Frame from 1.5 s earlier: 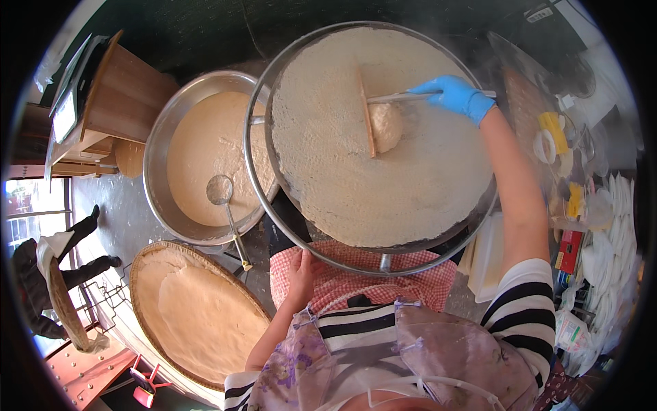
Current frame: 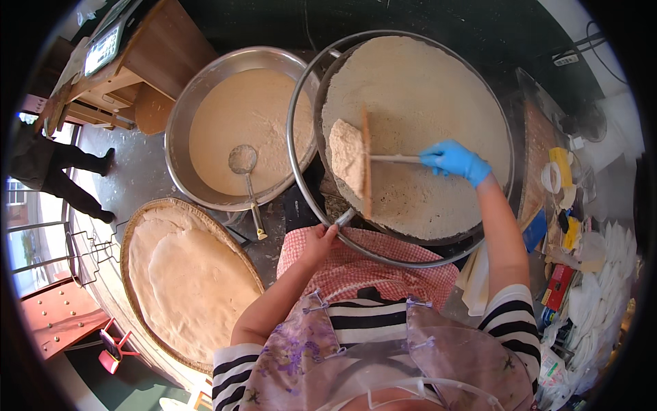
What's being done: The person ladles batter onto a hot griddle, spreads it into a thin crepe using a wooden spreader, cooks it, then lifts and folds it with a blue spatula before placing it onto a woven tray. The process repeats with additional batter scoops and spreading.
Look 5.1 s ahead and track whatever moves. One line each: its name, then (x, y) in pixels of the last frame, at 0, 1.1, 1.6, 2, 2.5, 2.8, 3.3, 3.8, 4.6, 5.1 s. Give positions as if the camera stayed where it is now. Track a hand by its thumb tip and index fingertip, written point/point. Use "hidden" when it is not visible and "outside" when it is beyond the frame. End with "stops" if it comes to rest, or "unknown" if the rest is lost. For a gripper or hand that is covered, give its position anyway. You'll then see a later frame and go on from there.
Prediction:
wooden T-shaped spreader with metal handle: (378, 158) (401, 204) (377, 194) (354, 221) (362, 205) (287, 176) (255, 184) (263, 149) (475, 220) (415, 198)
blue flat spatula: (535, 230) (535, 230) (528, 224) (525, 240) (432, 226) (436, 170) (369, 126) (353, 143) (470, 246) (484, 220)
left hand: (334, 224)/(337, 228) (410, 254)/(410, 251) (361, 235)/(361, 225) (350, 250)/(358, 237) (333, 228)/(349, 234) (280, 220)/(300, 225) (255, 225)/(277, 227) (270, 204)/(289, 201) (425, 254)/(429, 256) (364, 239)/(374, 238)
right hand: (417, 157)/(415, 157) (414, 265)/(415, 248) (524, 235)/(528, 238) (518, 252)/(513, 240) (444, 214)/(429, 209) (445, 172)/(434, 159) (374, 126)/(365, 115) (384, 159)/(364, 139) (480, 257)/(477, 239) (491, 231)/(487, 218)

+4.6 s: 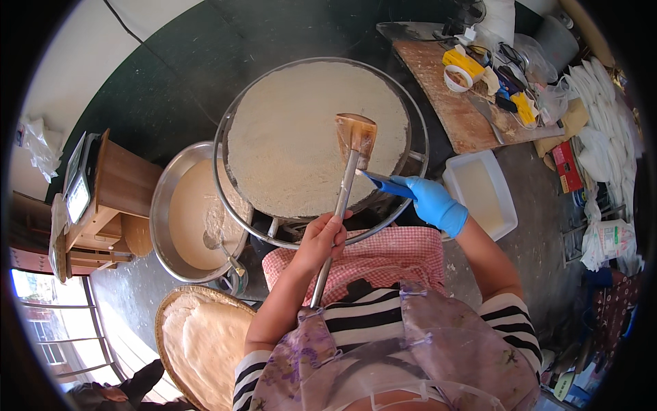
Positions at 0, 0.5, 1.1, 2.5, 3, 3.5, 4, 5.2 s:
wooden T-shaped spreader with metal handle: (352, 160) (284, 178) (265, 193) (363, 121) (473, 200) stops
blue flat spatula: (388, 185) (404, 158) (404, 143) (408, 214) (473, 239) (471, 213) (321, 221) (398, 101)
left hand: (335, 215)/(348, 216) (285, 233)/(298, 229) (274, 245)/(287, 238) (397, 184)/(396, 170) (307, 253)/(315, 256) (290, 245)/(295, 245) (295, 243)/(300, 245) (250, 232)/(255, 233)
right hand: (416, 189)/(399, 177) (423, 163)/(411, 155) (422, 151)/(412, 143) (426, 217)/(416, 212) (482, 242)/(476, 237) (473, 214)/(473, 213) (360, 221)/(348, 211) (418, 111)/(407, 101)

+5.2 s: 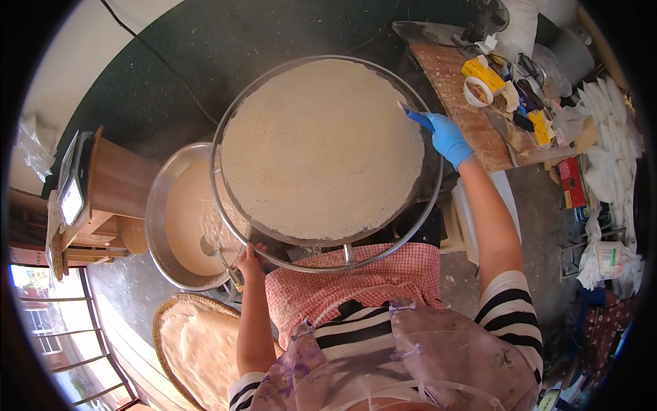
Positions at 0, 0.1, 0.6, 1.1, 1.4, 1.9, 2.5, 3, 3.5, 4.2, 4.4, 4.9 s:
blue flat spatula: (416, 116) (414, 112) (419, 208) (411, 206) (394, 246) (411, 178) (357, 248) (387, 186) (336, 198) (331, 229) (380, 175) (365, 160)
left hand: (249, 243)/(255, 244) (265, 255)/(270, 254) (256, 249)/(263, 249) (256, 245)/(263, 245) (265, 250)/(271, 249) (283, 259)/(290, 260) (317, 263)/(326, 264) (272, 251)/(280, 251) (309, 259)/(315, 261) (269, 249)/(276, 250) (273, 249)/(280, 248) (315, 265)/(323, 265)
right hand: (435, 127)/(424, 115) (432, 123)/(420, 112) (428, 218)/(416, 205) (407, 221)/(403, 206) (392, 251)/(385, 235) (430, 190)/(421, 182) (386, 248)/(369, 233) (404, 196)/(392, 183) (353, 212)/(346, 202) (355, 236)/(339, 221) (394, 194)/(384, 178) (379, 172)/(371, 157)

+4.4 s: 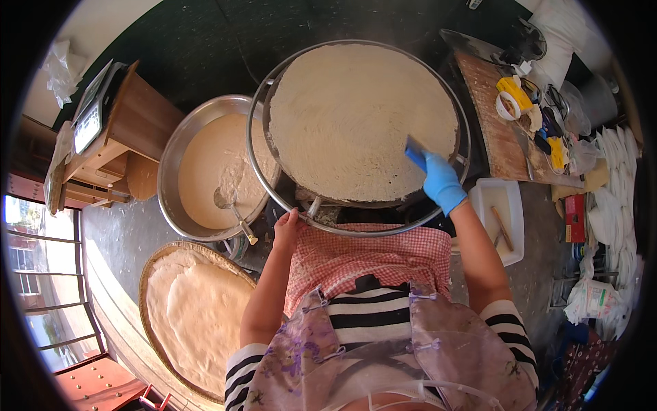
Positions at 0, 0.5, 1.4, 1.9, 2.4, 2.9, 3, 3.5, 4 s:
blue flat spatula: (417, 154) (404, 138) (377, 151) (372, 118) (385, 172) (429, 187) (425, 189) (425, 141) (334, 149)
left hand: (294, 209)/(299, 211) (334, 232)/(341, 235) (301, 233)/(305, 233) (300, 231)/(305, 231) (299, 228)/(303, 229) (289, 203)/(295, 203) (301, 211)/(308, 212) (302, 220)/(309, 225) (288, 225)/(291, 226)
right hand: (426, 174)/(419, 158) (415, 152)/(410, 137) (385, 157)/(371, 143) (388, 128)/(375, 118) (408, 177)/(393, 167) (439, 196)/(432, 186) (436, 200)/(430, 190) (430, 155)/(425, 144) (339, 158)/(328, 145)

